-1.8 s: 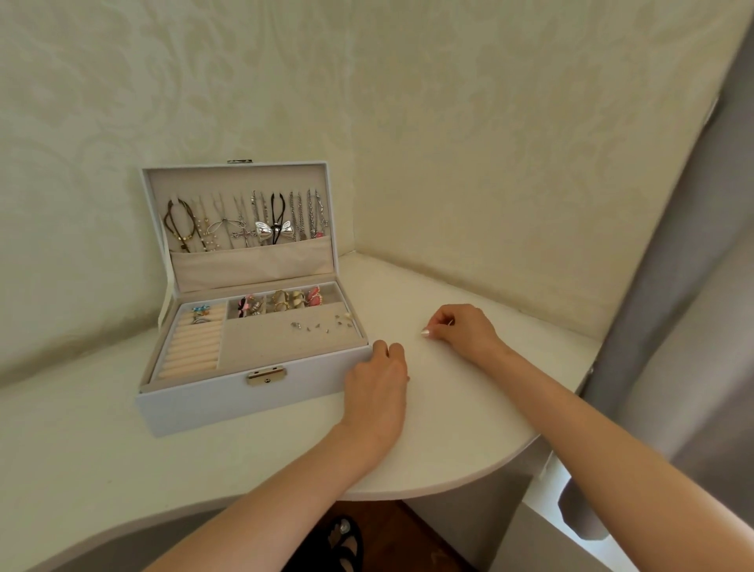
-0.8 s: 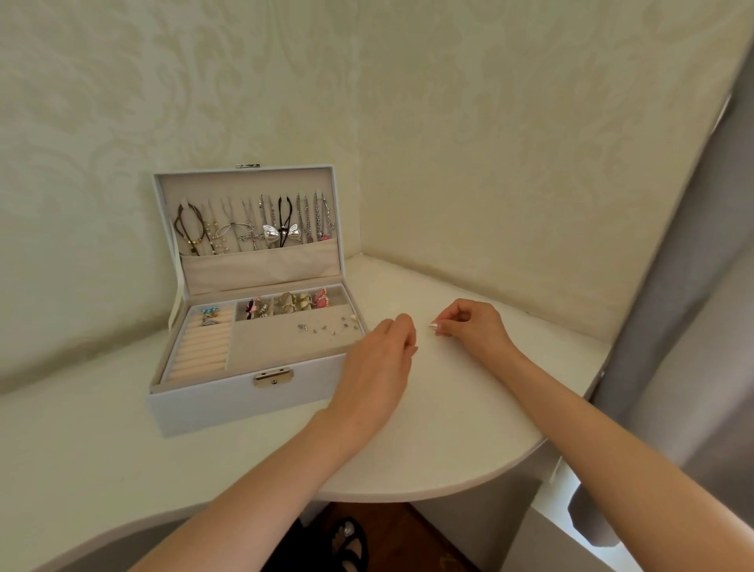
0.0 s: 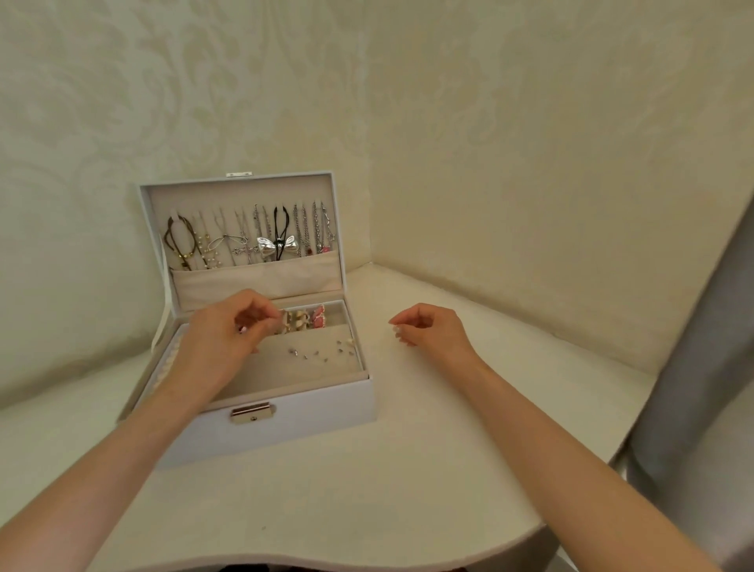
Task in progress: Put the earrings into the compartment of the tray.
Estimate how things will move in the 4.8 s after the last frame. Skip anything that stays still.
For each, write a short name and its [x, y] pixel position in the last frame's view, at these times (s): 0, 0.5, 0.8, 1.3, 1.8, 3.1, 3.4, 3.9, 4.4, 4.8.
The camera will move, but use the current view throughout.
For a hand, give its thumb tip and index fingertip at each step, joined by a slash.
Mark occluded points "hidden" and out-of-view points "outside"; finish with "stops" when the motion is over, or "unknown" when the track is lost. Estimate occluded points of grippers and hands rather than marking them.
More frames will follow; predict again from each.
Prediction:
tiny silver stud earring: [392, 326] [372, 320] [285, 312] [239, 337] [238, 346] [245, 346] stops
round crystal stud earring: hidden [251, 329] [241, 324] [238, 340] [233, 344] [236, 343] [235, 341] [235, 343] [234, 344] [230, 349]
small silver stud earring: [292, 351] [292, 351] [292, 351] [292, 351] [292, 351] [289, 350] [282, 337] [277, 330] [286, 332] [285, 331]
left hand: [276, 320]/[280, 320] [248, 326]/[249, 319] [243, 328]/[240, 319] [242, 345]/[234, 340] [239, 346]/[229, 341] [241, 346]/[229, 344] [237, 342]/[228, 343] [239, 345]/[226, 345] [237, 343]/[229, 343] [233, 350]/[238, 347]
right hand: [400, 331]/[394, 325] [377, 327]/[372, 318] [289, 317]/[287, 311] [241, 340]/[236, 334] [238, 350]/[237, 343] [276, 355]/[281, 349] [278, 344]/[282, 339] [275, 336]/[277, 331] [288, 333]/[272, 330] [286, 337]/[270, 319]

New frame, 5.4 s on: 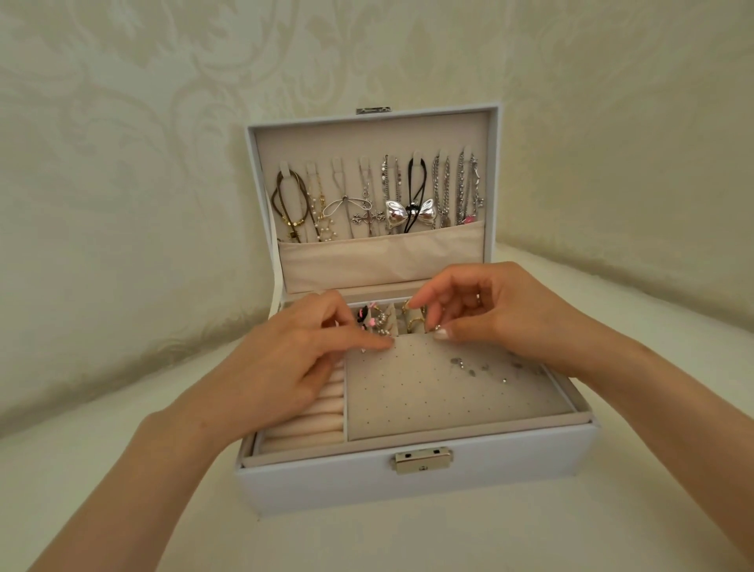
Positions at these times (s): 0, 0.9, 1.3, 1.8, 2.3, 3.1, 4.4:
small silver stud earring: [437, 329] [429, 321] [421, 338] [413, 326] [407, 308] [402, 338] hidden
small crystal stud earring: [461, 364] [461, 364] [461, 364] [461, 364] [451, 360] [452, 343] [434, 316]
left hand: [335, 348]/[394, 338] [435, 339]/[437, 314] [436, 348]/[427, 333] [414, 332]/[415, 325] [409, 318]/[417, 309] [403, 339]/[401, 339] [442, 353]/[433, 309]
right hand: [437, 338]/[411, 311] [425, 339]/[406, 261] [422, 347]/[393, 273] [455, 345]/[447, 329] [443, 368]/[444, 361] [445, 352]/[456, 345] [437, 322]/[433, 316]

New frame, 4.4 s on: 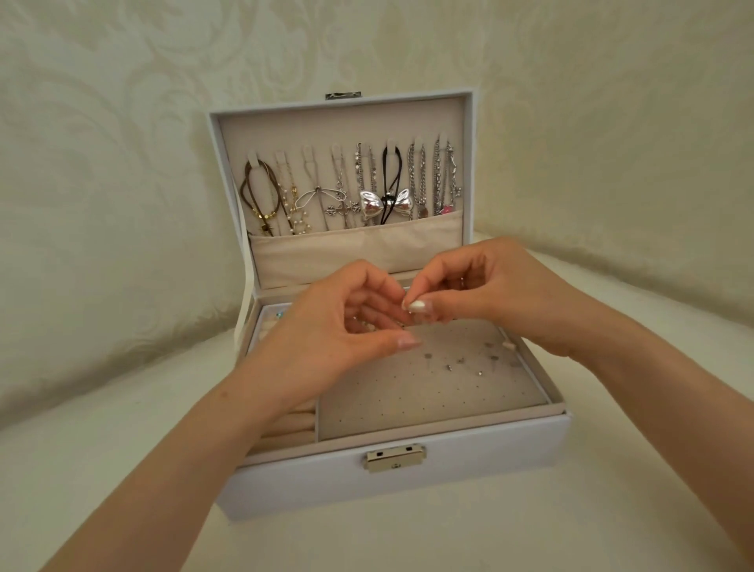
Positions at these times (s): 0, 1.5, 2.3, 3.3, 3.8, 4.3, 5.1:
small crystal stud earring: [409, 309] [404, 335] [389, 324] [392, 330] [388, 329] [390, 330] hidden
left hand: [416, 347]/[407, 302] [421, 349]/[411, 319] [391, 331]/[393, 322] [393, 335]/[392, 332] [390, 334]/[387, 329] [391, 335]/[387, 330] [412, 334]/[411, 299]
right hand: [411, 315]/[406, 309] [411, 312]/[402, 297] [416, 325]/[406, 305] [422, 337]/[403, 301] [418, 323]/[411, 313] [419, 324]/[421, 316] [416, 324]/[426, 292]

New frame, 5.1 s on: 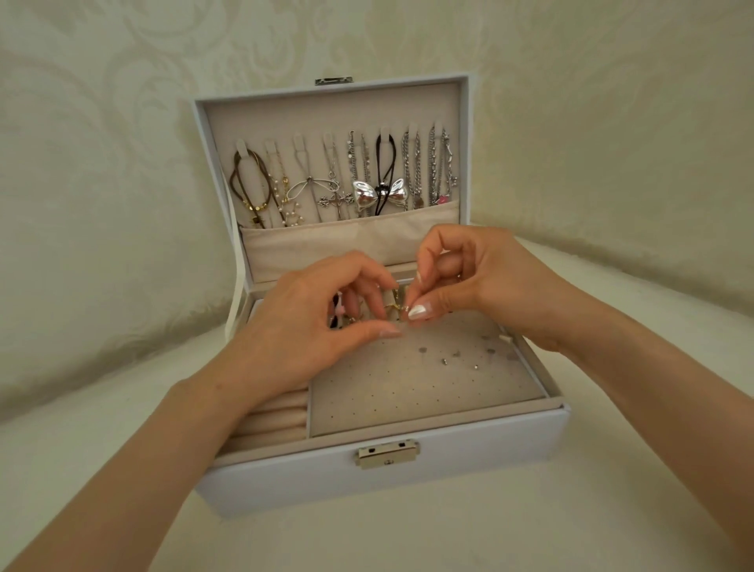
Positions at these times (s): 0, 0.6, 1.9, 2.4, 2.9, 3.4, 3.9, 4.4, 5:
sparkly silver stud earring: [404, 311] [381, 315] [377, 334] [370, 336] [367, 341] [364, 347] stops
small silver stud earring: [423, 350] [420, 347] [395, 315] [390, 325] [388, 333] [397, 331] stops
round crystal stud earring: [444, 361] [444, 361] [444, 361] [444, 361] [444, 361] [444, 361] [401, 330] [393, 297] [388, 312]
left hand: [405, 328]/[405, 291] [387, 318]/[389, 314] [381, 337]/[371, 334] [387, 335]/[358, 341] [376, 304]/[366, 337] [378, 306]/[370, 311] [386, 305]/[381, 297] [401, 307]/[391, 286] [418, 333]/[392, 298]
right hand: [410, 317]/[420, 284] [412, 363]/[411, 346] [390, 323]/[394, 316] [380, 331]/[386, 322] [380, 335]/[383, 327] [434, 368]/[427, 348] [396, 340]/[399, 331] [396, 310]/[397, 296] [395, 323]/[406, 293]

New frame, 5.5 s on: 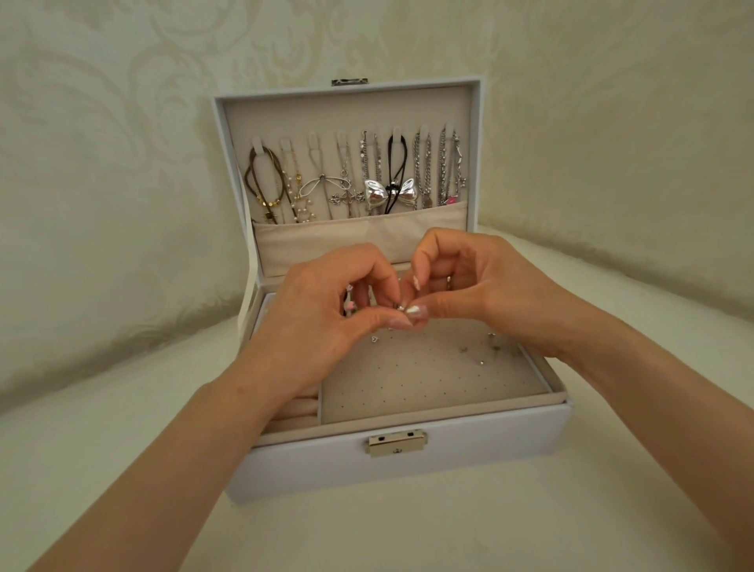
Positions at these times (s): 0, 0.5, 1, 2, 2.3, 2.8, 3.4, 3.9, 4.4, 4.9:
round crystal stud earring: [402, 308] [378, 280] [351, 313] [346, 339] [342, 342] stops
small silver stud earring: [464, 349] [464, 349] [453, 339] [438, 310] [438, 306] [420, 309] [360, 292] [361, 298] [352, 292] [389, 294]
bright crystal stud earring: [482, 362] [482, 362] [482, 362] [482, 362] [482, 362] [482, 362] [463, 352] [447, 343] [440, 316] [419, 305]
left hand: [420, 322]/[397, 302] [387, 280]/[372, 278] [353, 318]/[351, 310] [350, 343]/[347, 341] [352, 347]/[348, 352] [403, 318]/[398, 293] [365, 292]/[365, 297] [359, 298]/[360, 303] [351, 291]/[352, 295] [394, 296]/[394, 296]
right hand: [409, 318]/[419, 288] [430, 309]/[418, 287] [435, 351]/[445, 337] [438, 327]/[425, 305] [435, 321]/[419, 293] [424, 326]/[437, 283] [470, 384]/[452, 355] [431, 360]/[439, 347] [435, 328]/[441, 315] [417, 315]/[410, 299]

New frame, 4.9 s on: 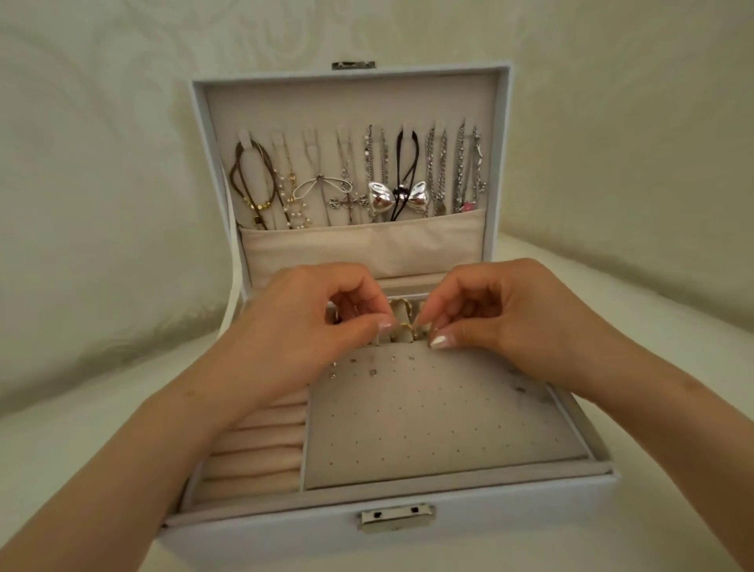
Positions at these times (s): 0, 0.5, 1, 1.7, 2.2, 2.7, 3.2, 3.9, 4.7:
small silver stud earring: [394, 322] [439, 332] [431, 342] [436, 363] [435, 360] [435, 356] [435, 356] [435, 356] hidden
bright crystal stud earring: [429, 334] [445, 319] [446, 320] [443, 338] [446, 359] [374, 348] [362, 365] [359, 378] hidden
small metal stud earring: [520, 389] [520, 389] [520, 389] [520, 389] [520, 389] [519, 390] [471, 361] [451, 351] [452, 364]
left hand: [399, 322]/[399, 324] [442, 335]/[445, 336] [428, 348]/[430, 343] [443, 379]/[448, 369] [454, 365]/[445, 353] [380, 348]/[377, 338] [371, 368]/[367, 351] [411, 349]/[395, 326] [453, 381]/[445, 337]
right hand: [426, 344]/[418, 327] [438, 328]/[447, 316] [436, 325]/[446, 314] [437, 345]/[434, 311] [436, 364]/[448, 316] [502, 422]/[493, 381] [457, 371]/[480, 362] [454, 362]/[454, 337] [447, 383]/[432, 356]

